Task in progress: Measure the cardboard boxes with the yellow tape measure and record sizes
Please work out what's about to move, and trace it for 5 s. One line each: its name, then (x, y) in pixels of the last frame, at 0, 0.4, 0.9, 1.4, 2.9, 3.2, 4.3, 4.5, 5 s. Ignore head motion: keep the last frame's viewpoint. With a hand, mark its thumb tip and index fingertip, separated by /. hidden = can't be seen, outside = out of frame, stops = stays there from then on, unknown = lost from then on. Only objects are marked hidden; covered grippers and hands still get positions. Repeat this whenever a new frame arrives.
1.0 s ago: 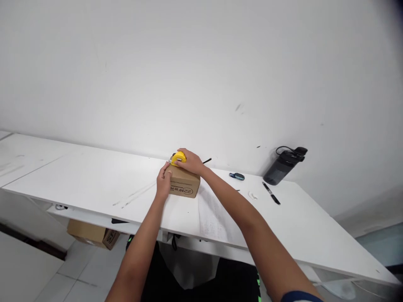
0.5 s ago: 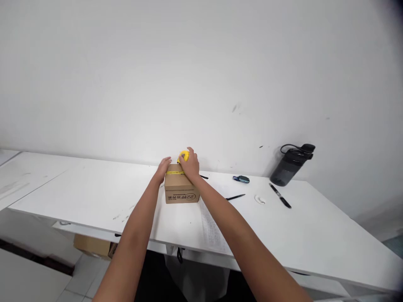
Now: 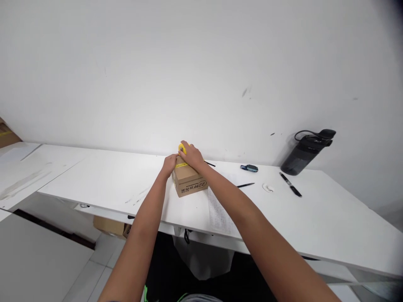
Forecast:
small cardboard box with yellow tape: (190, 177) (191, 183) (196, 177) (196, 178) (163, 184) (165, 185) stops
yellow tape measure: (182, 149) (190, 158) (205, 190) (202, 186) (187, 164) (187, 167) (193, 170) (190, 169) (188, 168)
left hand: (176, 156)/(181, 155) (181, 160)/(185, 159) (181, 160)/(186, 160) (181, 161)/(185, 159) (138, 164)/(148, 162) (153, 172)/(150, 164) (153, 173)/(152, 167) (152, 173)/(151, 169) (151, 174)/(151, 165)
right hand: (180, 151)/(181, 144) (187, 162)/(186, 152) (201, 194)/(202, 180) (199, 189)/(201, 177) (185, 171)/(181, 159) (184, 172)/(181, 161) (190, 176)/(187, 165) (188, 175)/(185, 164) (185, 175)/(181, 165)

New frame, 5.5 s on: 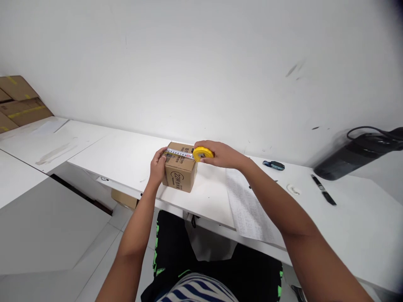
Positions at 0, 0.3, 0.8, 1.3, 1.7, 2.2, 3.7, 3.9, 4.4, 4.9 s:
small cardboard box with yellow tape: (180, 168) (179, 167) (179, 167) (180, 167) (179, 166) (178, 159) stops
yellow tape measure: (203, 154) (203, 153) (204, 155) (203, 156) (207, 156) (204, 153) (244, 172) (241, 171) (243, 175) (244, 175)
thin black pen: (272, 183) (272, 183) (272, 183) (272, 183) (272, 183) (272, 183) (290, 187) (287, 188) stops
left hand: (164, 157)/(167, 148) (164, 155)/(167, 149) (168, 159)/(167, 149) (167, 157)/(168, 149) (168, 156)/(167, 148) (170, 156)/(162, 138) (251, 166)/(242, 167) (251, 168)/(241, 168) (251, 173)/(243, 172) (253, 176)/(246, 172)
right hand: (202, 160)/(193, 151) (202, 160)/(193, 151) (204, 161)/(195, 151) (204, 161)/(195, 151) (205, 162)/(199, 150) (201, 159)/(198, 145) (271, 174)/(265, 175) (266, 178)/(263, 186) (260, 182)/(261, 192) (261, 182)/(262, 193)

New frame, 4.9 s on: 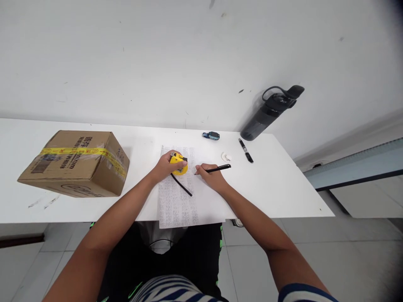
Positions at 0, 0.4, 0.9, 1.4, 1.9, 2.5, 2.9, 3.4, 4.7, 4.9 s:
small cardboard box with yellow tape: (79, 164) (79, 164) (79, 164) (79, 164) (79, 164) (79, 164) (79, 164) (90, 187) (98, 181) (100, 181)
yellow tape measure: (179, 164) (179, 164) (179, 165) (180, 166) (180, 166) (182, 170) (54, 170) (35, 158) (64, 137) (56, 138)
thin black pen: (213, 169) (214, 171) (214, 171) (215, 170) (216, 170) (198, 176) (182, 182) stops
left hand: (186, 163)/(181, 158) (186, 166)/(182, 158) (187, 168)/(183, 159) (187, 167)/(184, 159) (188, 166)/(184, 159) (188, 187)/(180, 171) outside (27, 175)/(38, 158) (32, 156)/(25, 144) (54, 147)/(66, 141)
right hand: (195, 167)/(198, 177) (195, 167)/(198, 178) (195, 168)/(200, 179) (196, 167)/(200, 178) (197, 166)/(200, 177) (189, 168)/(193, 151) (20, 194)/(63, 153) (28, 174)/(39, 149) (47, 147)/(71, 127) (42, 150)/(56, 121)

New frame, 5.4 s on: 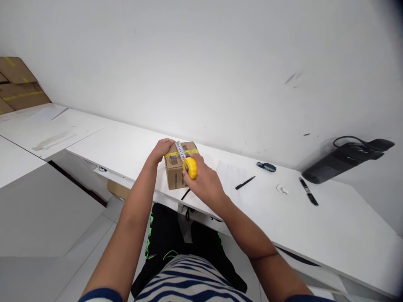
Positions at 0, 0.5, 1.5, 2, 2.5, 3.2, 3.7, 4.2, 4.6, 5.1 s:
small cardboard box with yellow tape: (179, 166) (179, 170) (165, 174) (164, 170) (175, 171) (191, 152) stops
yellow tape measure: (191, 168) (178, 143) (141, 155) (191, 156) (189, 155) (263, 142) (241, 165) (231, 166) stops
thin black pen: (245, 183) (245, 183) (245, 183) (245, 183) (245, 183) (245, 183) (245, 183) (278, 167) (277, 178) (269, 181)
left hand: (174, 142)/(176, 144) (173, 142)/(174, 144) (149, 167)/(141, 155) (149, 166)/(143, 155) (161, 165)/(155, 154) (184, 146)/(169, 134) (237, 154)/(244, 161) (226, 153)/(235, 162) (227, 154)/(235, 161) (228, 153)/(233, 160)
right hand: (185, 171)/(188, 155) (175, 148)/(177, 136) (140, 162)/(141, 151) (190, 165)/(189, 154) (189, 163)/(187, 152) (258, 148)/(268, 134) (257, 169)/(252, 160) (266, 169)/(262, 171) (265, 170)/(268, 178) (249, 174)/(250, 184)

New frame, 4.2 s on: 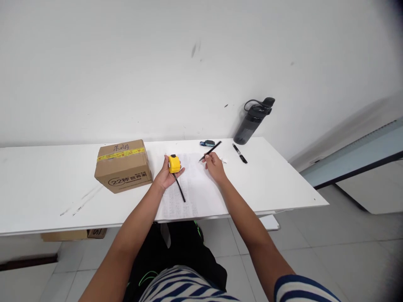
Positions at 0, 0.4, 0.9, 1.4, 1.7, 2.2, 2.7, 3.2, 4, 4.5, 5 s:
thin black pen: (210, 151) (211, 164) (208, 168) (206, 169) (206, 169) (205, 169) (206, 169) (207, 168) (206, 168) (208, 168) (211, 169)
left hand: (165, 153)/(177, 159) (166, 153)/(177, 158) (167, 153)/(174, 157) (169, 153)/(175, 157) (170, 154)/(175, 158) (171, 153)/(176, 159) (171, 154)/(176, 159) (171, 154)/(176, 158) (172, 154)/(176, 159) stops
right hand: (204, 156)/(202, 158) (202, 158)/(207, 164) (191, 166)/(196, 175) (190, 170)/(195, 177) (190, 170)/(195, 178) (191, 170)/(198, 178) (191, 170)/(201, 176) (192, 170)/(200, 176) (193, 170)/(202, 175) (192, 167)/(198, 176) (197, 164)/(193, 164)

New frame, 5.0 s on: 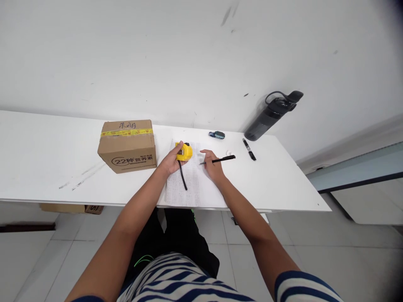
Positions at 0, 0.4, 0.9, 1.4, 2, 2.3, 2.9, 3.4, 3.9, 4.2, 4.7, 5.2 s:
small cardboard box with yellow tape: (127, 147) (127, 147) (127, 147) (127, 147) (127, 147) (127, 147) (127, 147) (127, 147) (127, 147) (127, 147) (127, 147) (126, 157)
yellow tape measure: (184, 152) (185, 151) (193, 154) (193, 155) (192, 155) (190, 153) (192, 155) (193, 155) (193, 155) (194, 155) (182, 155) (93, 131)
thin black pen: (218, 160) (204, 164) (200, 161) (200, 161) (201, 162) (210, 152) (207, 149) (205, 151) (207, 155) (209, 157) hidden hidden
left hand: (182, 141)/(185, 146) (182, 141)/(187, 145) (183, 141)/(192, 144) (188, 146)/(193, 145) (187, 147)/(193, 145) (183, 143)/(189, 144) (186, 146)/(190, 146) (187, 147)/(190, 147) (187, 146)/(190, 147) (186, 146)/(189, 146) (170, 154)/(174, 142) (104, 149)/(82, 146)
right hand: (206, 153)/(200, 153) (202, 157)/(201, 149) (194, 162)/(197, 148) (195, 160)/(197, 150) (195, 162)/(197, 151) (205, 152)/(213, 146) (211, 154)/(208, 150) (209, 155)/(206, 152) (208, 157)/(204, 152) (208, 152)/(207, 147) (178, 161)/(182, 147) (92, 136)/(81, 118)

